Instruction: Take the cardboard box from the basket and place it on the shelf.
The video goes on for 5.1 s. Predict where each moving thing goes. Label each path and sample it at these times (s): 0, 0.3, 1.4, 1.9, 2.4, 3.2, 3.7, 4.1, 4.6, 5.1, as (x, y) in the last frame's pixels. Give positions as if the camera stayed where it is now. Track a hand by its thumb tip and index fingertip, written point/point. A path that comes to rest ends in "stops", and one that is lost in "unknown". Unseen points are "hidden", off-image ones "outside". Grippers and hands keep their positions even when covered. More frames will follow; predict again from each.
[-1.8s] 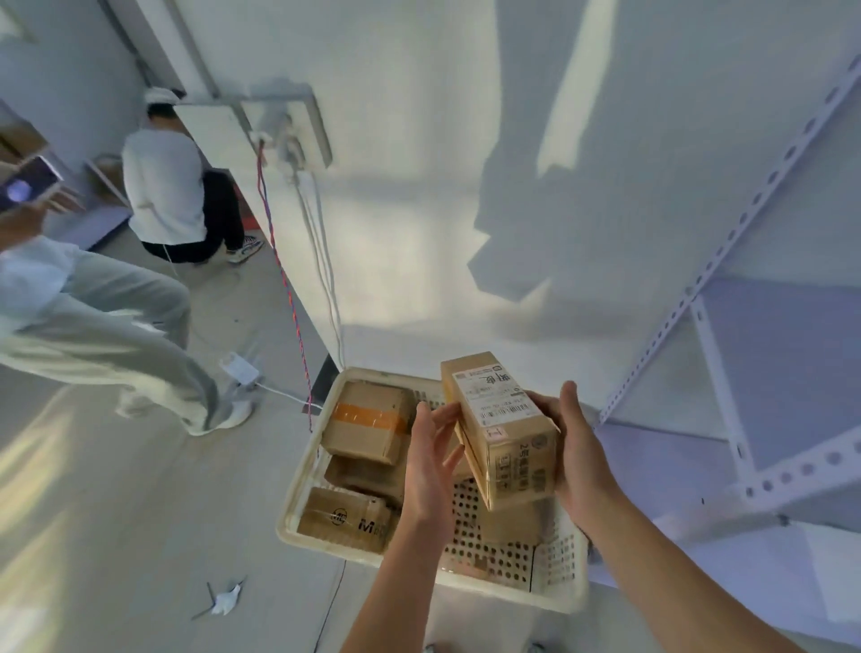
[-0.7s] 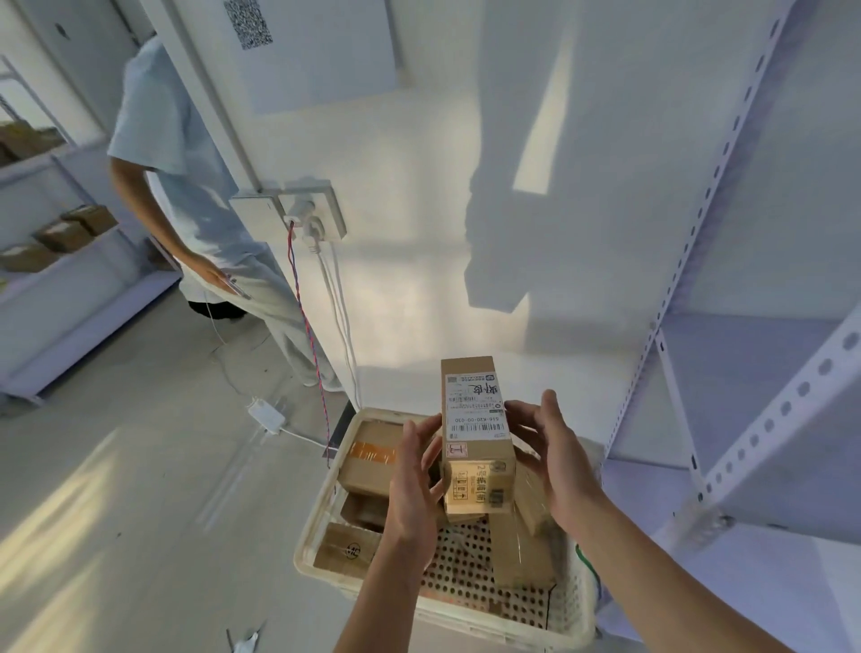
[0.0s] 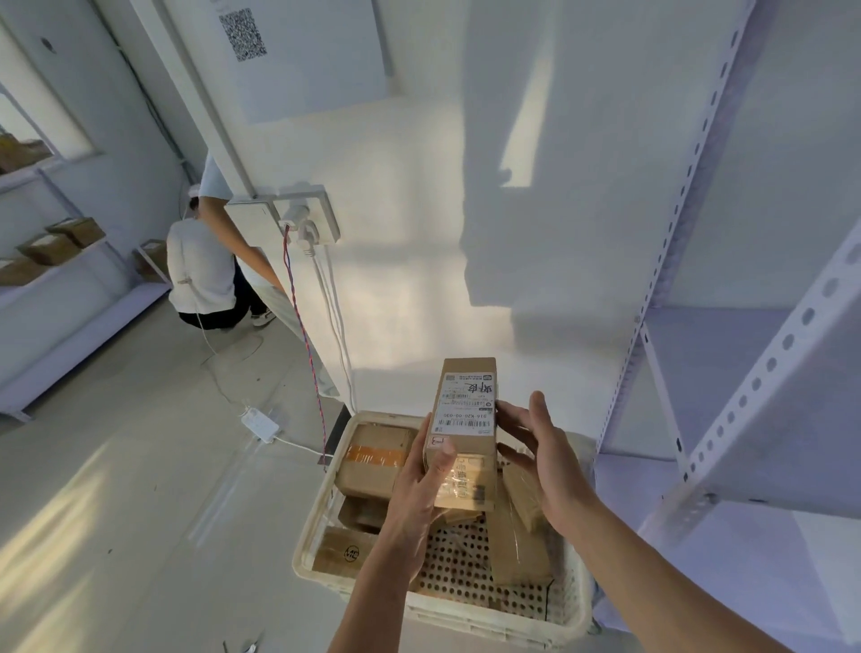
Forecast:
tall narrow cardboard box with white label: (464, 432) (450, 450) (465, 446) (493, 455) (596, 530) outside hidden hidden hidden hidden
left hand: (467, 445)/(445, 411) (430, 473)/(432, 441) (379, 426)/(398, 417) (416, 418)/(453, 401) (533, 507)/(578, 476) outside unknown
right hand: (532, 396)/(488, 404) (532, 389)/(492, 392) (572, 421)/(533, 418) (580, 469)/(533, 460) (693, 553)/(625, 517) outside unknown

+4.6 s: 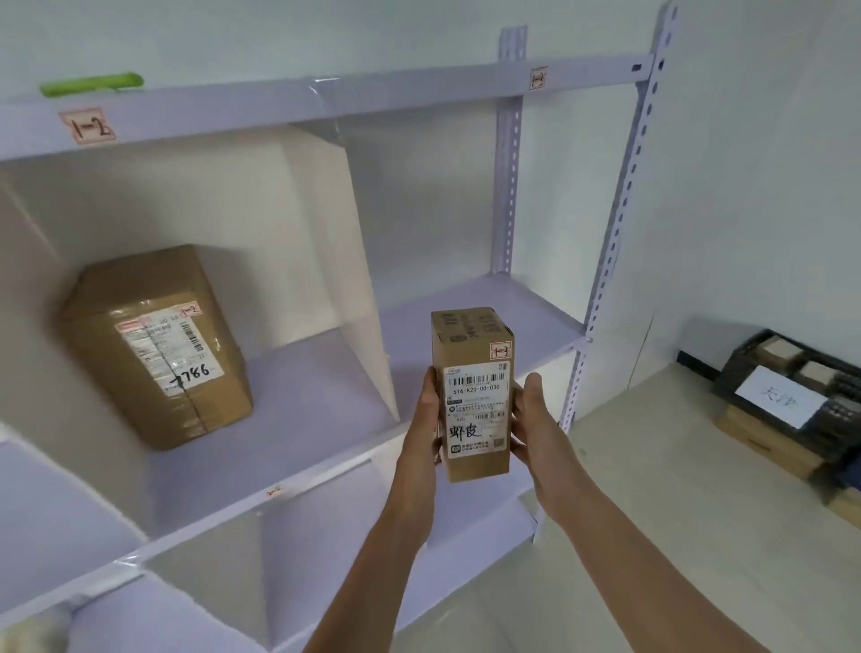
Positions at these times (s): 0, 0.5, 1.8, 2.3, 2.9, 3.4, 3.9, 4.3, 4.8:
tall narrow cardboard box with white label: (474, 393) (449, 339) (386, 296) (371, 289) (369, 287) (373, 279) stops
left hand: (431, 389)/(456, 369) (426, 347)/(444, 327) (391, 285)/(381, 278) (372, 285)/(358, 277) (368, 286)/(357, 277) (366, 239)/(373, 256) (363, 250)/(362, 260) (368, 233)/(365, 263) (399, 280)/(395, 286)
right hand: (533, 382)/(491, 382) (502, 313)/(465, 318) (412, 290)/(405, 278) (393, 294)/(389, 271) (389, 297)/(387, 269) (386, 235)/(377, 258) (375, 239)/(367, 264) (388, 224)/(381, 250) (438, 267)/(424, 281)

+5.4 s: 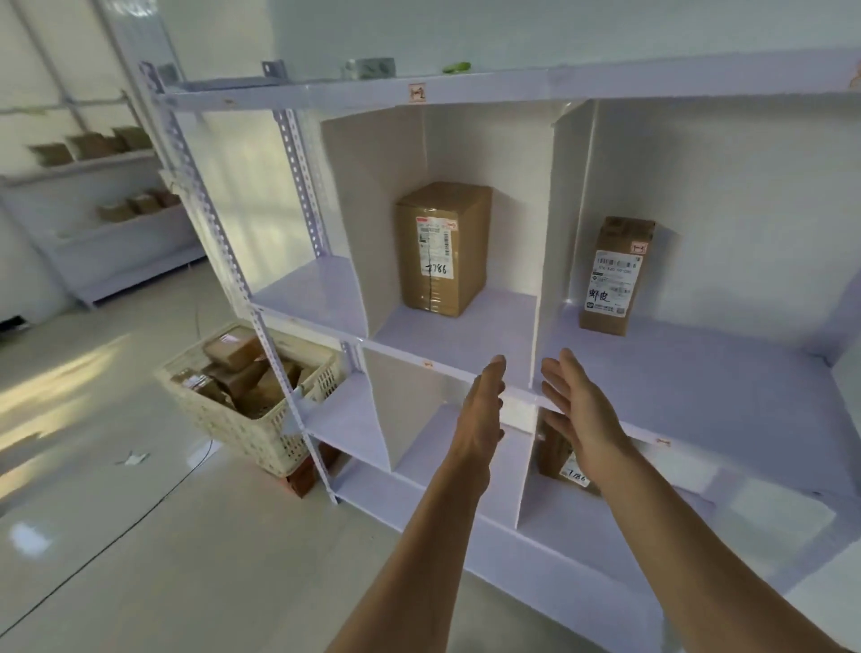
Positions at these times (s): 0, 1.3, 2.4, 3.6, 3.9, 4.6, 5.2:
small cardboard box with white and blue label: hidden (278, 378) (278, 378) (265, 368) (249, 347) (223, 293) (212, 281)
left hand: (499, 357)/(501, 365) (136, 357)/(155, 373) (216, 342)/(222, 355) (250, 354)/(253, 360) (226, 327)/(242, 345) (194, 277)/(215, 286) (190, 262)/(209, 266)
right hand: (562, 354)/(540, 359) (184, 346)/(194, 357) (244, 335)/(253, 349) (276, 349)/(282, 367) (260, 327)/(265, 343) (236, 281)/(237, 292) (225, 262)/(234, 276)

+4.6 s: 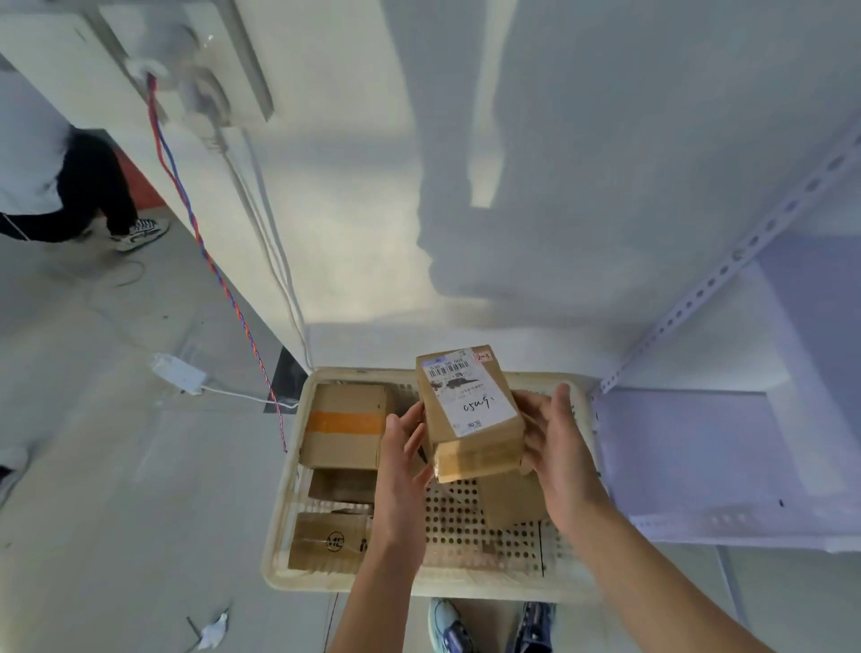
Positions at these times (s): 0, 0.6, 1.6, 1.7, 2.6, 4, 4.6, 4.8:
small cardboard box with white and blue label: (470, 412) (489, 416) outside outside outside outside outside outside
left hand: (399, 416)/(433, 400) (424, 401)/(469, 381) outside outside outside outside outside outside
right hand: (557, 389)/(506, 395) (583, 372)/(529, 373) outside outside outside outside outside outside

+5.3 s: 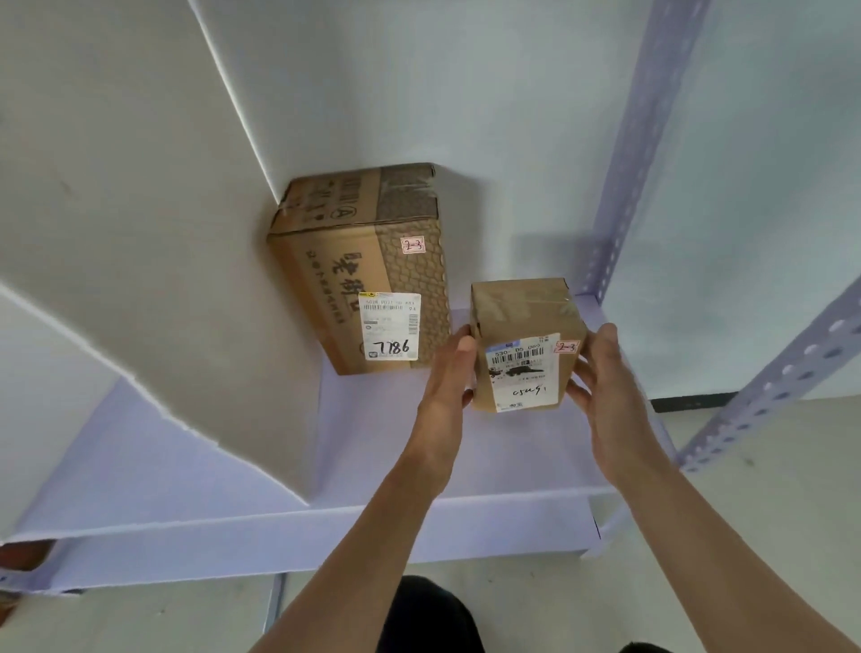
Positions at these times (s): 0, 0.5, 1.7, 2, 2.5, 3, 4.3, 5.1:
small cardboard box with white and blue label: (525, 345) (509, 325) (507, 284) (506, 285) (506, 285) (502, 283) hidden hidden
left hand: (471, 338)/(487, 317) (495, 329)/(477, 297) (498, 277)/(491, 269) (496, 243)/(483, 268) (479, 249)/(492, 265) (477, 247)/(493, 264) unknown
right hand: (605, 329)/(555, 320) (556, 311)/(522, 308) (512, 288)/(530, 269) (515, 240)/(532, 257) (537, 243)/(533, 264) (535, 236)/(531, 261) unknown

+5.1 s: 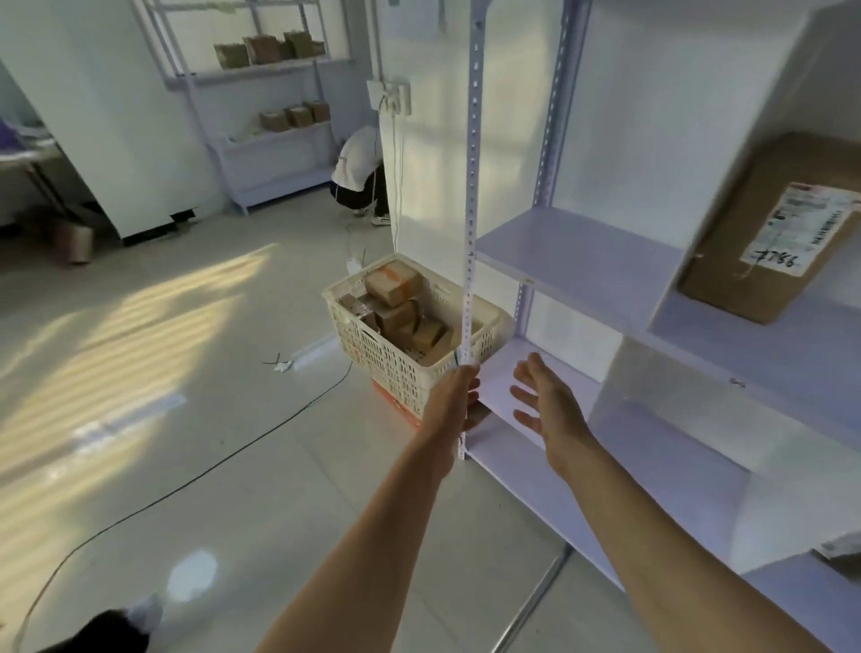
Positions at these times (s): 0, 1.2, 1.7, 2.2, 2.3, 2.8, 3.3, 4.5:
cardboard box with ME logo: (359, 311) (359, 311) (359, 311) (359, 311) (359, 311) (360, 315) (362, 297) (383, 186)
left hand: (477, 372)/(486, 379) (339, 261)/(341, 268) (336, 254)/(338, 262) (352, 275)/(348, 286) (354, 279)/(349, 289) (359, 283)/(353, 299) (357, 267)/(354, 285) (359, 167)/(370, 183)
right hand: (531, 357)/(518, 362) (382, 261)/(385, 277) (372, 264)/(373, 279) (381, 287)/(381, 304) (381, 292)/(378, 310) (384, 299)/(382, 320) (388, 274)/(386, 305) (403, 186)/(401, 193)

